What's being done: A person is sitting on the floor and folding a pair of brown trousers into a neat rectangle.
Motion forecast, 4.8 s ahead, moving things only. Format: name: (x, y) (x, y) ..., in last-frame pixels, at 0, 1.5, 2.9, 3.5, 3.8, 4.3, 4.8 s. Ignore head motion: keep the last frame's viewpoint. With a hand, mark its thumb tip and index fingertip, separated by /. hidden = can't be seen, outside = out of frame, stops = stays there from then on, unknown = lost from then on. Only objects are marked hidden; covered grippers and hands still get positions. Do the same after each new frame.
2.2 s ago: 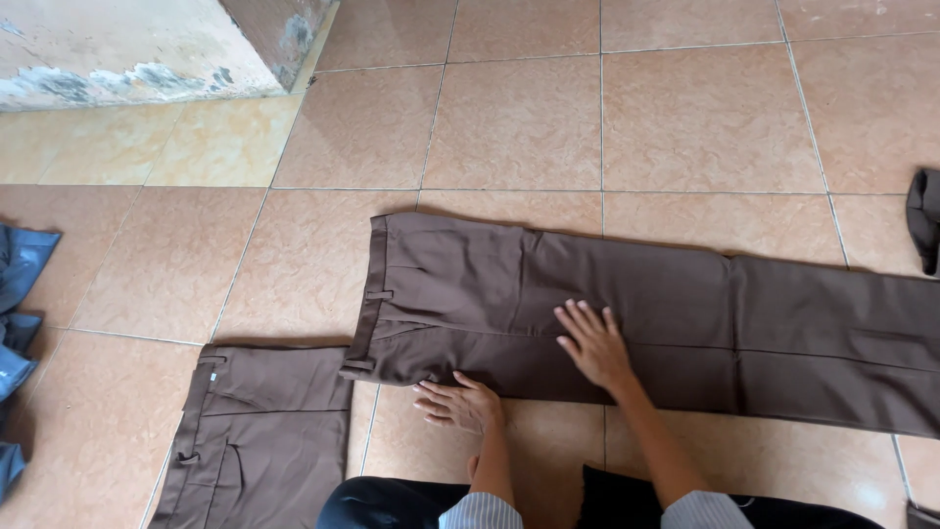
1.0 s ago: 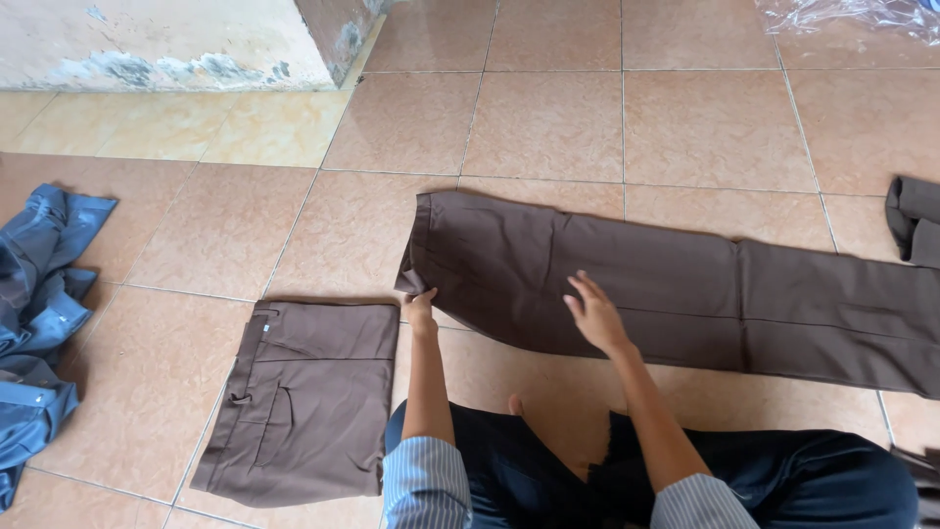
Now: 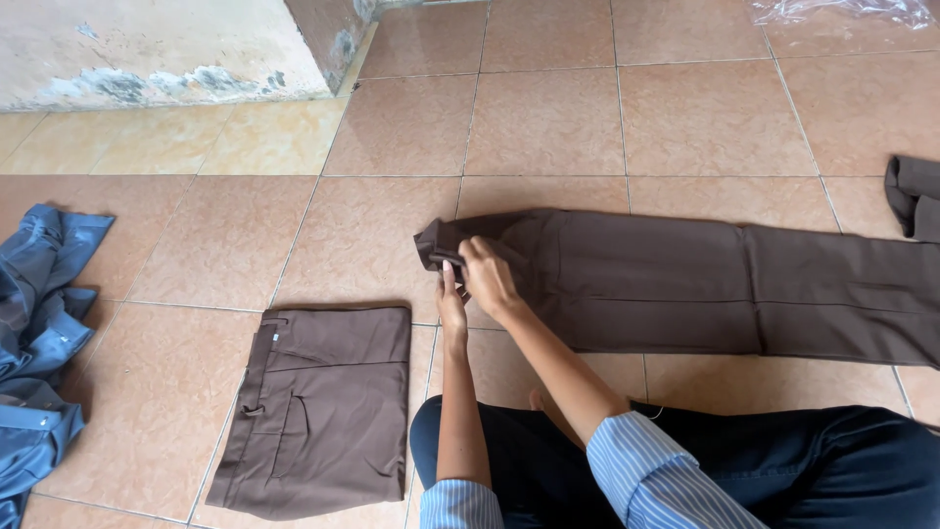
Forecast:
brown trousers: (673, 284) (643, 288) (643, 288) (643, 288) (643, 288) (635, 285) (627, 294)
left hand: (450, 264)/(450, 269) (573, 297)/(546, 275) (584, 324)/(572, 290) (593, 319)/(570, 289) stops
right hand: (477, 261)/(478, 243) (647, 313)/(656, 288) (766, 248)/(781, 227) (798, 286)/(803, 258) (891, 293)/(921, 276) outside outside

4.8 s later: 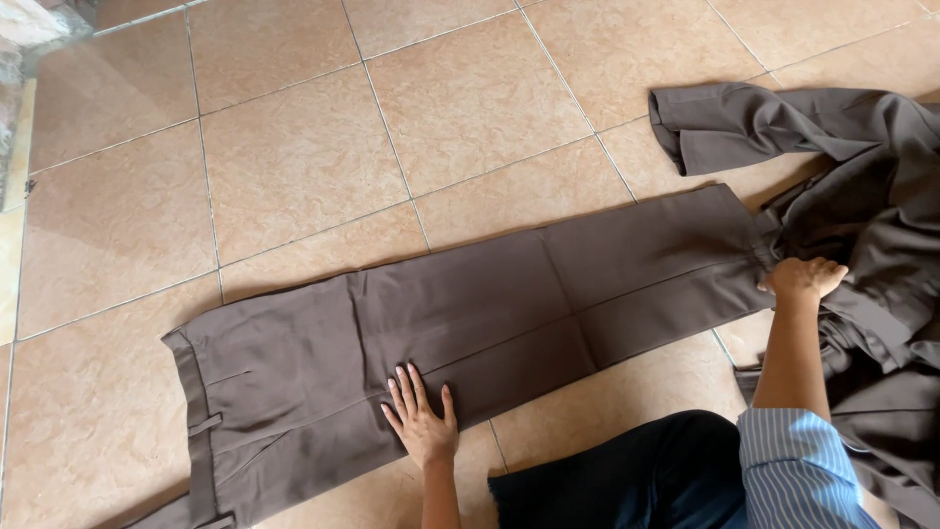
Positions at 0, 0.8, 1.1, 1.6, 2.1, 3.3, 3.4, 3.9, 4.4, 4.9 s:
left hand: (445, 389)/(408, 367) (444, 393)/(407, 371) (443, 392)/(406, 370) (440, 394)/(404, 371) (440, 391)/(403, 369) (427, 392)/(404, 368) (420, 397)/(399, 373) (347, 422)/(310, 399) (369, 361)/(347, 325) (247, 349)/(208, 334)
right hand: (764, 277)/(801, 272) (745, 283)/(782, 291) (794, 277)/(827, 252) (617, 318)/(612, 283) (681, 264)/(703, 233) (422, 356)/(414, 324) (419, 385)/(410, 353) (436, 388)/(427, 356) (439, 391)/(434, 356) (441, 388)/(435, 353)

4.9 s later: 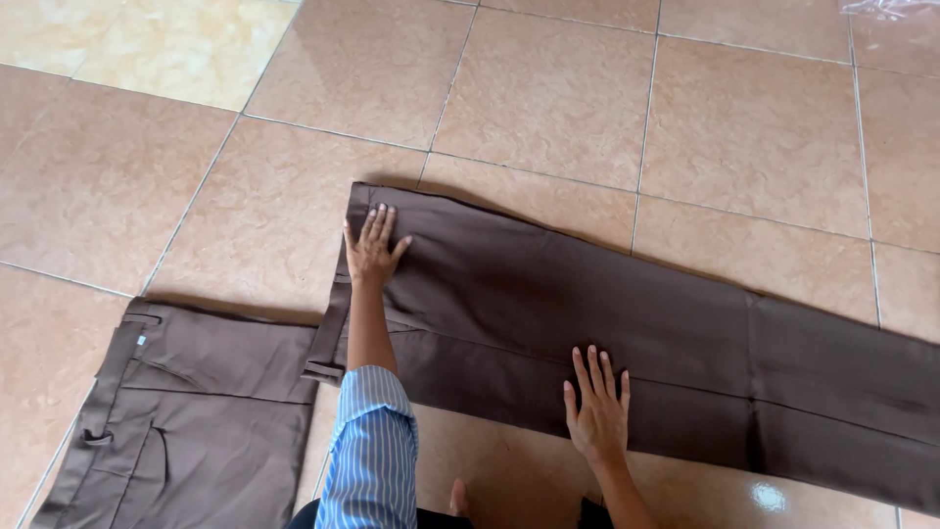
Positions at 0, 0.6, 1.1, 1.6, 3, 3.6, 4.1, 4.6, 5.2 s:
brown trousers: (661, 357) (661, 357) (661, 357) (661, 357) (661, 357) (661, 357) (661, 357) (661, 357) (622, 360)
left hand: (414, 242)/(392, 209) (503, 256)/(501, 215) (557, 275)/(568, 244) (485, 263)/(472, 220) (389, 355)/(393, 314) (516, 350)/(511, 312) (523, 370)/(505, 334) (538, 396)/(520, 361) (535, 394)/(515, 359)
right hand: (564, 387)/(577, 353) (569, 389)/(581, 356) (567, 390)/(581, 356) (565, 386)/(578, 353) (560, 383)/(569, 351) (555, 374)/(562, 343) (546, 377)/(554, 345) (765, 411)/(787, 381) (927, 482)/outside

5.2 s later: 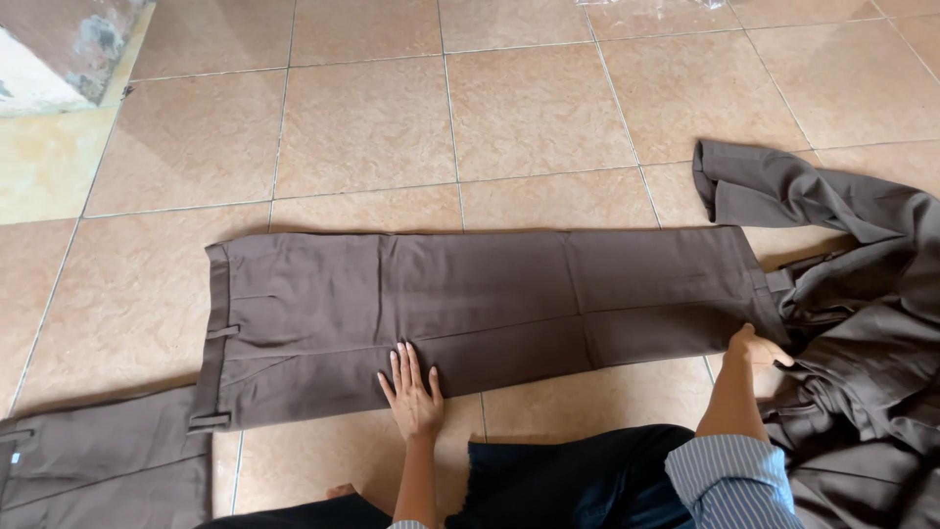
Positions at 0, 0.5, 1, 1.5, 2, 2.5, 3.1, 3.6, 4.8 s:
brown trousers: (492, 312) (490, 325) (440, 349) (428, 325) (414, 318) (411, 318) (442, 327) (474, 337) (489, 327)
left hand: (434, 369)/(408, 346) (549, 292)/(541, 274) (538, 235)/(559, 232) (522, 300)/(500, 263) (467, 277)/(459, 280) (430, 308)/(403, 285) (475, 328)/(460, 299) (558, 308)/(540, 286) (417, 283)/(400, 271)
right hand: (755, 321)/(790, 359) (725, 292)/(730, 285) (577, 326)/(559, 294) (532, 335)/(508, 320) (571, 301)/(587, 280) (558, 308)/(570, 283) (593, 283)/(600, 278) (563, 280)/(572, 279) (413, 344)/(420, 316)

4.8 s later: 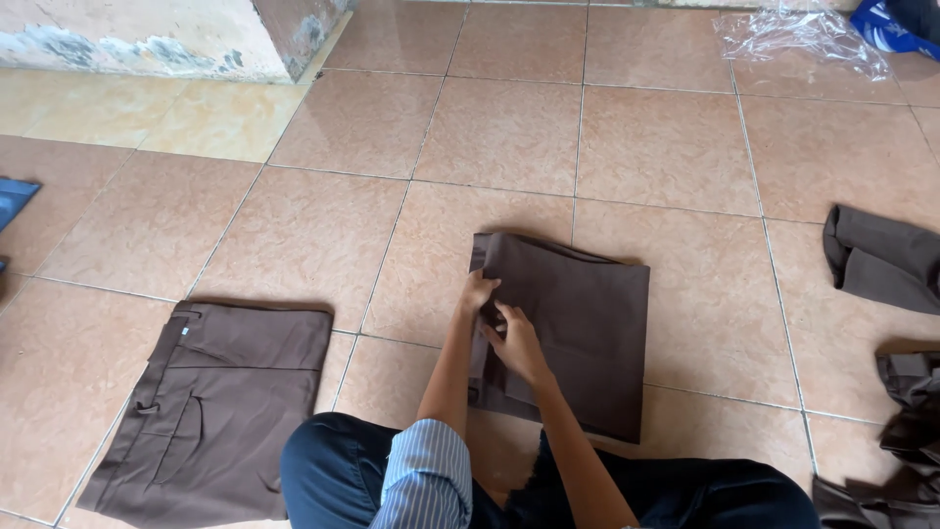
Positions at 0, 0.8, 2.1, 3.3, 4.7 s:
brown trousers: (561, 335) (547, 318) (592, 246) (557, 325) (559, 342)
left hand: (503, 280)/(490, 267) (529, 297)/(501, 273) (479, 253)/(476, 238) (527, 316)/(492, 290) (486, 300)/(479, 291)
right hand: (491, 326)/(502, 304) (567, 294)/(572, 271) (678, 290)/(687, 270) (592, 336)/(594, 310) (631, 337)/(641, 330)

